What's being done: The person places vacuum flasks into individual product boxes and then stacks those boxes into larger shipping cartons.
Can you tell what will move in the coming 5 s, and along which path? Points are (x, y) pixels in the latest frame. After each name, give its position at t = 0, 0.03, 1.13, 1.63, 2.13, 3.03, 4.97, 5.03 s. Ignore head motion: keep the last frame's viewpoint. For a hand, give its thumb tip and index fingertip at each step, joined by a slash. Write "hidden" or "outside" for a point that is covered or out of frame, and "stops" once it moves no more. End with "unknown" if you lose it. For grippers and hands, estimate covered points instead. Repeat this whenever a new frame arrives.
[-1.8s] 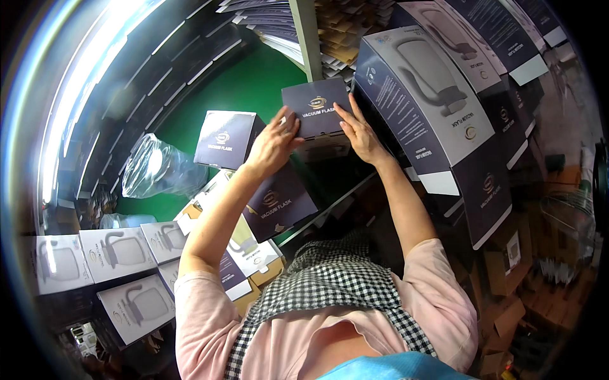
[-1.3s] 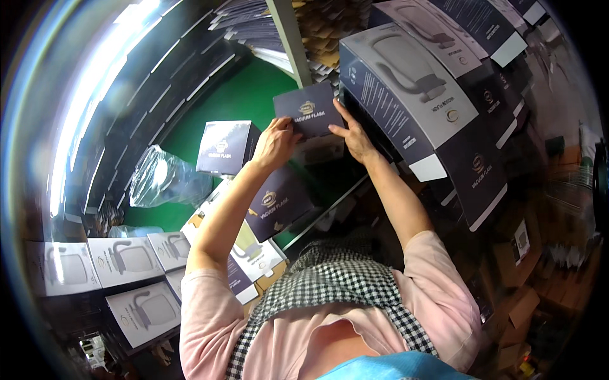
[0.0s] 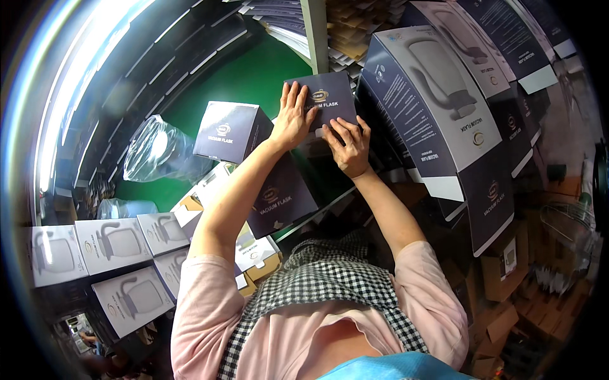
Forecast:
purple vacuum flask box: (322, 103) (321, 102) (322, 110) (322, 110) (321, 97) (207, 92) (412, 275) (416, 266)
purple vacuum flask box: (231, 132) (231, 132) (241, 133) (239, 141) (233, 146) (233, 146) (410, 295) (415, 286)
purple vacuum flask box: (281, 198) (281, 198) (276, 193) (263, 198) (268, 205) (268, 205) (418, 327) (424, 318)
right hand: (329, 138)/(328, 129) (329, 138)/(328, 128) (305, 153)/(301, 147) (284, 156)/(285, 147) (347, 99)/(348, 97) (224, 79)/(233, 71) (429, 318)/(422, 311) (436, 312)/(429, 305)

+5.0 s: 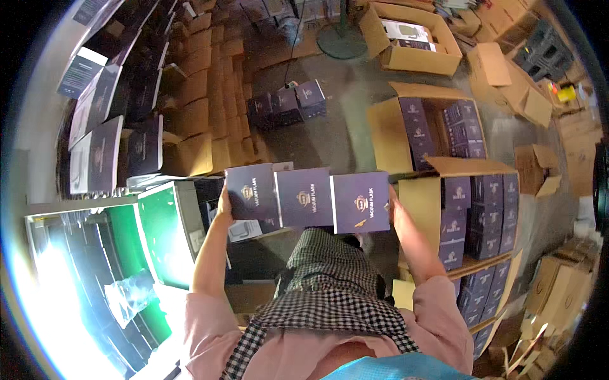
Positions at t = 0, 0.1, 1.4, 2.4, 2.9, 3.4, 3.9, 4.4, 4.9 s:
purple vacuum flask box: (252, 195) (254, 184) (265, 129) hidden hidden hidden hidden hidden hidden
purple vacuum flask box: (304, 198) (304, 185) (288, 123) hidden hidden hidden hidden hidden hidden
purple vacuum flask box: (361, 202) (359, 186) (311, 116) hidden hidden hidden hidden hidden hidden
foldable flask box with green jug picture: (190, 312) (190, 312) (190, 312) (134, 309) (118, 272) (129, 272) (117, 294) (125, 284) (142, 287)
left hand: (218, 184)/(237, 183) (230, 172)/(247, 173) (279, 208)/(269, 202) (166, 351)/(163, 349) (138, 304)/(142, 299) (101, 305)/(114, 298) (109, 319)/(104, 314) (114, 293)/(105, 297) (120, 297)/(118, 293)
right hand: (381, 174)/(368, 178) (383, 160)/(371, 165) (314, 156)/(315, 159) (109, 285)/(103, 277) (107, 323)/(101, 320) (113, 311)/(112, 308) (75, 281)/(79, 280) (123, 288)/(91, 267) (132, 286)/(128, 288)

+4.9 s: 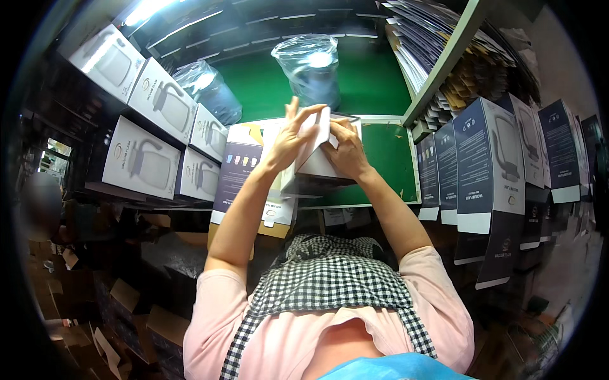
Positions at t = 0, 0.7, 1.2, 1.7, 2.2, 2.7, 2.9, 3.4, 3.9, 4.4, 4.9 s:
foldable flask box with green jug picture: (322, 155) (352, 134) (396, 118) (376, 152) (384, 119) (383, 121) (382, 129) (383, 125) (380, 128) stops
blue flask in plastic bag: (309, 72) (309, 72) (319, 74) (398, 88) (383, 109) (389, 110) hidden hidden hidden hidden hidden
left hand: (322, 132)/(316, 106) (292, 142)/(279, 107) (318, 79)/(314, 76) (383, 54)/(375, 55) (368, 123)/(358, 96) (391, 119)/(382, 108) (383, 131)/(384, 117) (360, 135)/(362, 120) (353, 140)/(358, 128) (363, 142)/(361, 129) (370, 141)/(374, 130)
right hand: (326, 139)/(323, 129) (401, 138)/(409, 130) (396, 158)/(389, 144) (390, 167)/(387, 163) (406, 135)/(424, 125) (422, 86)/(430, 81) (415, 110)/(405, 110) (389, 148)/(396, 121) (380, 150)/(393, 126) (383, 158)/(394, 123) (381, 158)/(380, 151)

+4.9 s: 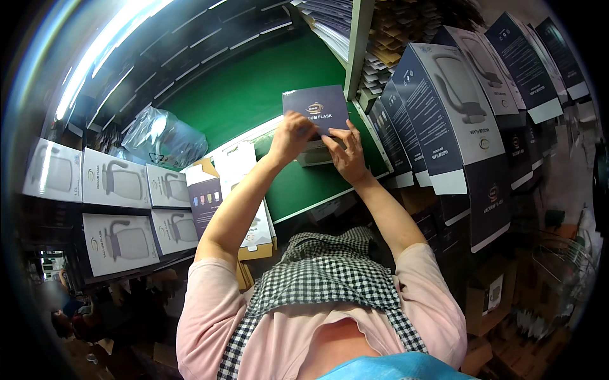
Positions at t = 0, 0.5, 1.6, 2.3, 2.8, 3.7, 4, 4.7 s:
foldable flask box with green jug picture: (316, 121) (316, 122) (315, 122) (321, 106) (337, 84) stops
foldable flask box with green jug picture: (226, 199) (226, 199) (226, 199) (226, 199) (218, 211) (233, 241) (236, 236) (186, 255)
left hand: (312, 134)/(312, 121) (303, 116)/(281, 97) (301, 117)/(289, 116) (311, 106)/(288, 93) (266, 194)/(240, 187) (221, 135)/(222, 126) (273, 157)/(237, 113) (163, 164)/(175, 144)
right hand: (328, 148)/(324, 142) (320, 150)/(316, 136) (319, 148)/(317, 140) (328, 114)/(353, 99) (349, 90)/(368, 78) (178, 117)/(174, 116) (241, 52)/(238, 62) (253, 86)/(217, 74)

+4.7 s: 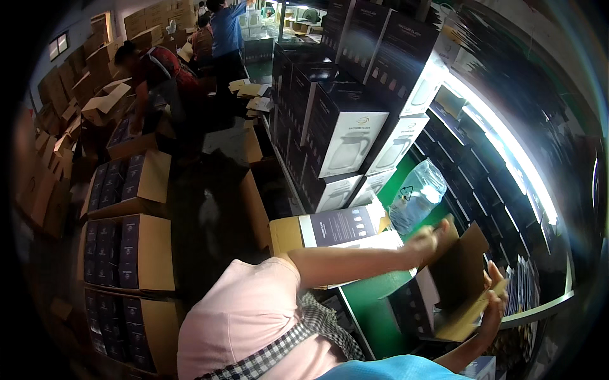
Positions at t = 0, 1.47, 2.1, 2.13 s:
foldable flask box with green jug picture: (447, 285) (426, 291) (434, 341) (435, 342)
left hand: (447, 230)/(448, 231) (410, 255)/(409, 246) (415, 263)/(415, 241) (415, 248)/(410, 225)
right hand: (492, 295)/(493, 266) (408, 310)/(413, 306) (386, 363)/(396, 366) (385, 365)/(398, 368)

